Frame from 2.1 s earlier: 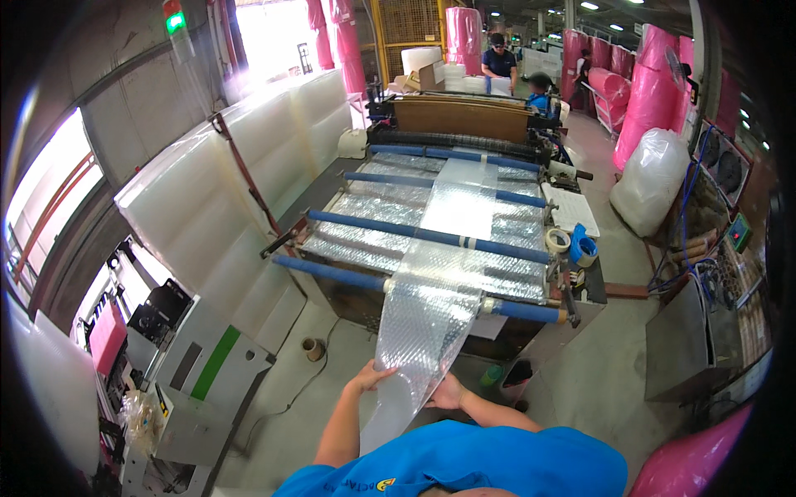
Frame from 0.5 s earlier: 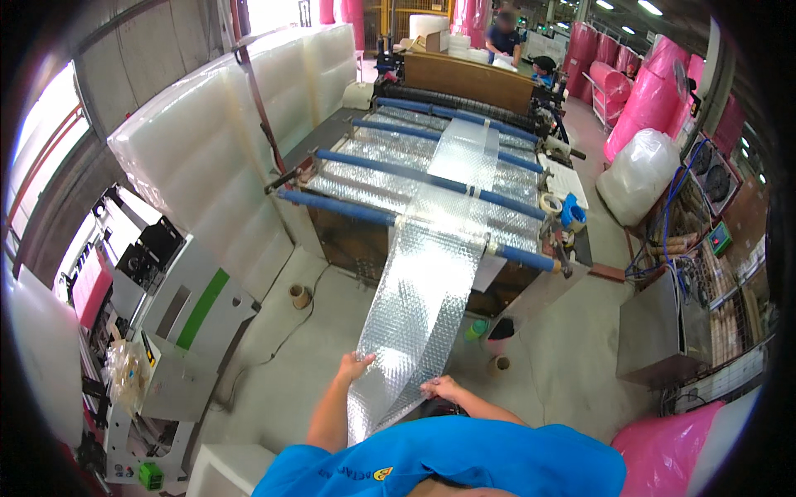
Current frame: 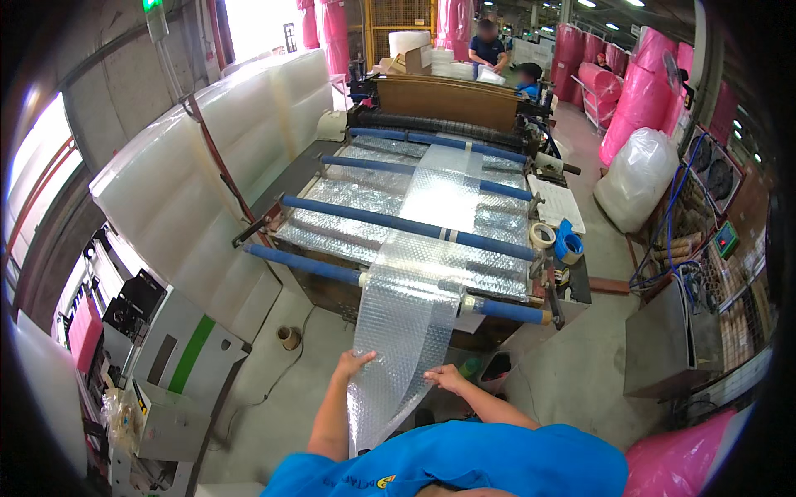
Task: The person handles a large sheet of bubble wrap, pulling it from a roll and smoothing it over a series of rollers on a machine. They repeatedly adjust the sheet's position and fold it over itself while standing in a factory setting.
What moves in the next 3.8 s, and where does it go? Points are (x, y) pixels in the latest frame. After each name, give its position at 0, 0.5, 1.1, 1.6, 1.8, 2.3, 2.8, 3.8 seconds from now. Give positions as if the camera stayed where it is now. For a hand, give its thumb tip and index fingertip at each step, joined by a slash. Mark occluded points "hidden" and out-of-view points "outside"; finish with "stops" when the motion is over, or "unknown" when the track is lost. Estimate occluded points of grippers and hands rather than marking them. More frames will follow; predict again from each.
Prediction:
long clear bubble wrap sheet: (409, 304) (407, 299) (401, 326) (396, 345) (399, 342) (406, 316) (409, 305) (404, 318)
left hand: (375, 356)/(366, 354) (372, 362)/(355, 361) (356, 392)/(337, 386) (354, 397)/(334, 385) (353, 395)/(334, 385) (360, 392)/(348, 388) (375, 348)/(360, 348) (356, 420)/(340, 409)
right hand: (426, 374)/(426, 375) (427, 359)/(425, 362) (408, 405)/(408, 407) (411, 410)/(406, 414) (411, 410)/(408, 413) (411, 408)/(412, 412) (424, 367)/(426, 370) (403, 404)/(400, 400)

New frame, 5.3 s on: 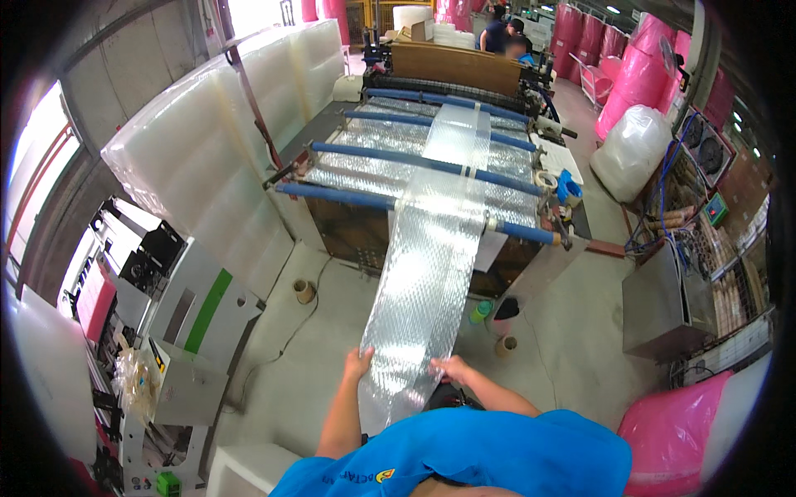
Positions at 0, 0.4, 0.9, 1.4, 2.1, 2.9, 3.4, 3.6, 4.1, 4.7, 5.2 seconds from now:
long clear bubble wrap sheet: (428, 261) (430, 241) (433, 230) (433, 239) (422, 278) (425, 268) (427, 240) (425, 237) (427, 228) (426, 238) (421, 268)
left hand: (373, 350)/(360, 350) (387, 318)/(371, 319) (397, 263)/(388, 268) (398, 308)/(383, 311) (390, 351)/(367, 337) (379, 360)/(360, 352) (389, 311)/(369, 305) (392, 285)/(374, 281) (397, 271)/(376, 272) (388, 314)/(362, 312) (362, 342)/(351, 342)
right hand: (432, 361)/(431, 367) (441, 327)/(439, 335) (454, 271)/(449, 280) (439, 315)/(436, 319) (386, 370)/(365, 379) (430, 358)/(429, 360) (438, 310)/(435, 313) (443, 286)/(440, 290) (447, 269)/(443, 273) (444, 290)/(439, 293) (428, 354)/(425, 358)

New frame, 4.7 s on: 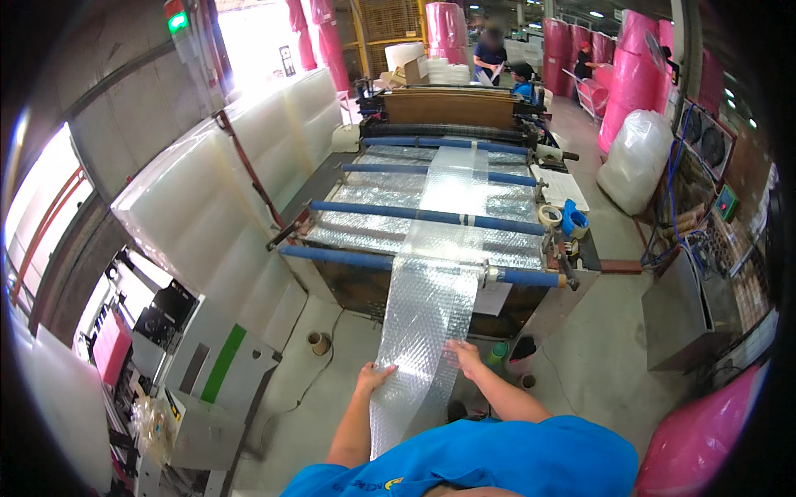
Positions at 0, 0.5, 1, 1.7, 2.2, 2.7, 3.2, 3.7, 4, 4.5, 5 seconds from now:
long clear bubble wrap sheet: (430, 292) (426, 323) (422, 334) (429, 311) (433, 283) (433, 279) (432, 301) (429, 319) (431, 329) (432, 318) (434, 289)
left hand: (396, 370)/(372, 367) (370, 398)/(361, 397) (378, 405)/(368, 402) (384, 354)/(370, 354) (398, 328)/(384, 330) (395, 360)/(386, 360) (394, 365)/(375, 365) (393, 395)/(372, 387) (384, 397)/(365, 393) (387, 364)/(376, 364) (398, 320)/(387, 322)
right hand: (451, 343)/(447, 346) (437, 406)/(436, 409) (443, 407)/(440, 410) (457, 354)/(454, 359) (463, 324)/(459, 328) (463, 326)/(459, 330) (449, 370)/(447, 376) (445, 408)/(446, 407) (448, 409)/(448, 409) (465, 374)/(460, 380) (470, 328)/(466, 332)

